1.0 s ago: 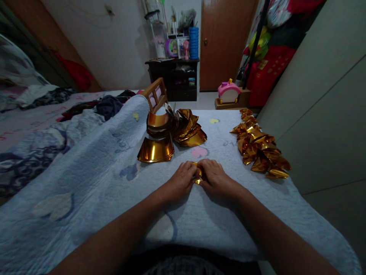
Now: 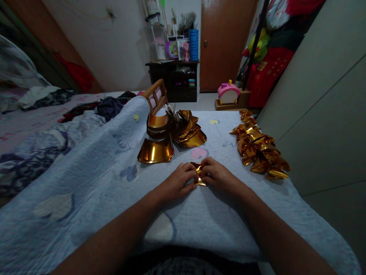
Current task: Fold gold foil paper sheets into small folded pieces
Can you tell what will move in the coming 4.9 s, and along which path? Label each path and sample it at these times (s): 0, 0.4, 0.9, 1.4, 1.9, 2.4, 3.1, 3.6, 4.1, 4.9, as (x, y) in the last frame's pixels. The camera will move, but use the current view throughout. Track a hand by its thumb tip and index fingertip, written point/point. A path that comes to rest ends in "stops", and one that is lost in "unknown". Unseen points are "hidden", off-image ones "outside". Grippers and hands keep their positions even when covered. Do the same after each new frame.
folded gold foil piece: (198, 174) (198, 173) (199, 170) stops
left hand: (197, 185)/(200, 184) (198, 184)/(201, 184) (198, 183)/(203, 181) (201, 176)/(201, 178) (192, 175)/(194, 176) (189, 173)/(193, 173) (191, 171)/(192, 174) (191, 170)/(192, 171) (192, 169)/(191, 172) (192, 173)/(192, 175)
right hand: (202, 178)/(202, 181) (202, 183)/(202, 182) (208, 179)/(204, 180) (204, 177)/(205, 181) (205, 173)/(205, 177) (206, 169)/(202, 172) (209, 171)/(203, 172) (206, 170)/(204, 174) (206, 168)/(206, 172) (210, 172)/(207, 175)

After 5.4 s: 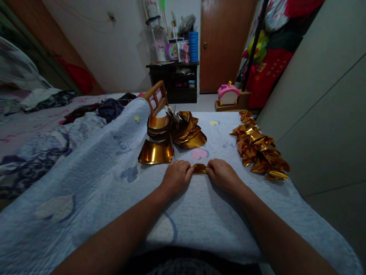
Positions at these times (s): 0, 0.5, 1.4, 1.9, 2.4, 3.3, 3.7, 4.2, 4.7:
folded gold foil piece: (200, 169) (199, 168) (198, 166) (200, 166) (198, 165) (197, 166) (200, 168) (201, 176) (206, 173)
left hand: (192, 168)/(190, 173) (195, 170)/(190, 170) (198, 171)/(193, 177) (199, 174)/(196, 175) (195, 170)/(188, 175) (191, 166)/(189, 169) (198, 170)/(195, 171) (201, 176)/(193, 183) (199, 170)/(195, 181)
right hand: (207, 168)/(208, 171) (208, 168)/(207, 169) (204, 168)/(206, 169) (202, 170)/(205, 174) (205, 167)/(211, 173) (206, 168)/(209, 174) (201, 167)/(207, 171) (197, 172)/(202, 175) (202, 167)/(206, 172)

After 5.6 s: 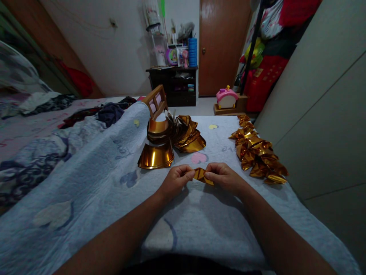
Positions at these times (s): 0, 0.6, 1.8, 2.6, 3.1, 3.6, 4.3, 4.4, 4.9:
folded gold foil piece: (202, 176) (195, 171) (194, 171) (196, 175) (196, 173) (197, 175) (197, 182) (197, 185) (197, 172)
left hand: (197, 173)/(193, 177) (189, 167)/(185, 177) (194, 174)/(196, 170) (192, 175)/(196, 174) (189, 173)/(195, 172) (188, 173)/(194, 170) (190, 186)/(194, 176) (189, 186)/(192, 178) (186, 173)/(188, 168)
right hand: (203, 175)/(207, 179) (201, 177)/(200, 171) (201, 176)/(204, 173) (205, 176)/(204, 176) (205, 174)/(203, 175) (206, 176)/(202, 175) (208, 184)/(204, 180) (207, 185)/(203, 180) (205, 180)/(204, 172)

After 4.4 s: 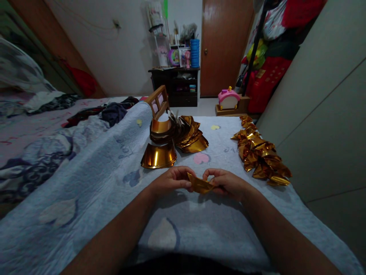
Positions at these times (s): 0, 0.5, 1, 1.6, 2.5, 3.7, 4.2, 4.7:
folded gold foil piece: (200, 185) (200, 172) (201, 173) (199, 171) (200, 174) (200, 176) stops
left hand: (192, 186)/(195, 179) (189, 173)/(191, 168) (191, 174)/(192, 170) (191, 172)/(192, 170) (190, 174)/(190, 172) (190, 175)/(190, 172) (191, 177)/(190, 174) (193, 177)/(191, 175)
right hand: (210, 186)/(206, 181) (209, 180)/(207, 172) (209, 178)/(210, 175) (209, 177)/(210, 174) (210, 179)/(208, 174) (213, 180)/(210, 179) (212, 181)/(212, 179) (212, 181)/(213, 177)

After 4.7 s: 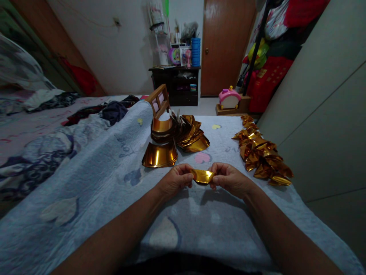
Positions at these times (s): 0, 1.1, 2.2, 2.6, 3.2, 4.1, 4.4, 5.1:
left hand: (195, 177)/(193, 174) (194, 174)/(194, 173) (196, 183)/(195, 179) (194, 176)/(191, 173) (193, 177)/(191, 174) (191, 178)/(197, 181) (189, 177)/(196, 177) (191, 171)/(195, 170)
right hand: (214, 181)/(214, 177) (216, 180)/(216, 176) (211, 182)/(213, 179) (214, 180)/(215, 178) (214, 180)/(214, 177) (209, 169)/(211, 169) (208, 173)/(211, 171) (207, 174)/(208, 174)

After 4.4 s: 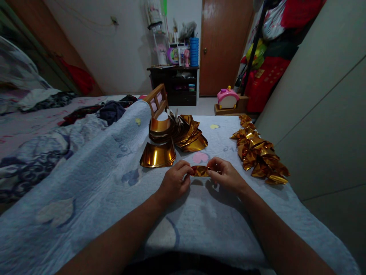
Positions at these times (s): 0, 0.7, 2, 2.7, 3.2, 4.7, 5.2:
folded gold foil piece: (201, 171) (198, 172) (258, 153) hidden hidden hidden hidden
gold foil sheet with white back: (158, 155) (158, 155) (158, 155) (158, 155) (158, 154) (181, 148) (201, 160)
left hand: (188, 177)/(194, 176) (189, 170)/(193, 170) (190, 169)/(192, 168) (179, 163)/(181, 159) (174, 162)/(170, 153) (176, 165)/(180, 162) (192, 178)/(198, 178)
right hand: (206, 173)/(209, 170) (205, 173)/(205, 173) (258, 144)/(266, 144) (222, 158)/(221, 155) (222, 159)/(220, 158) (213, 160)/(211, 162) (213, 163)/(210, 154)

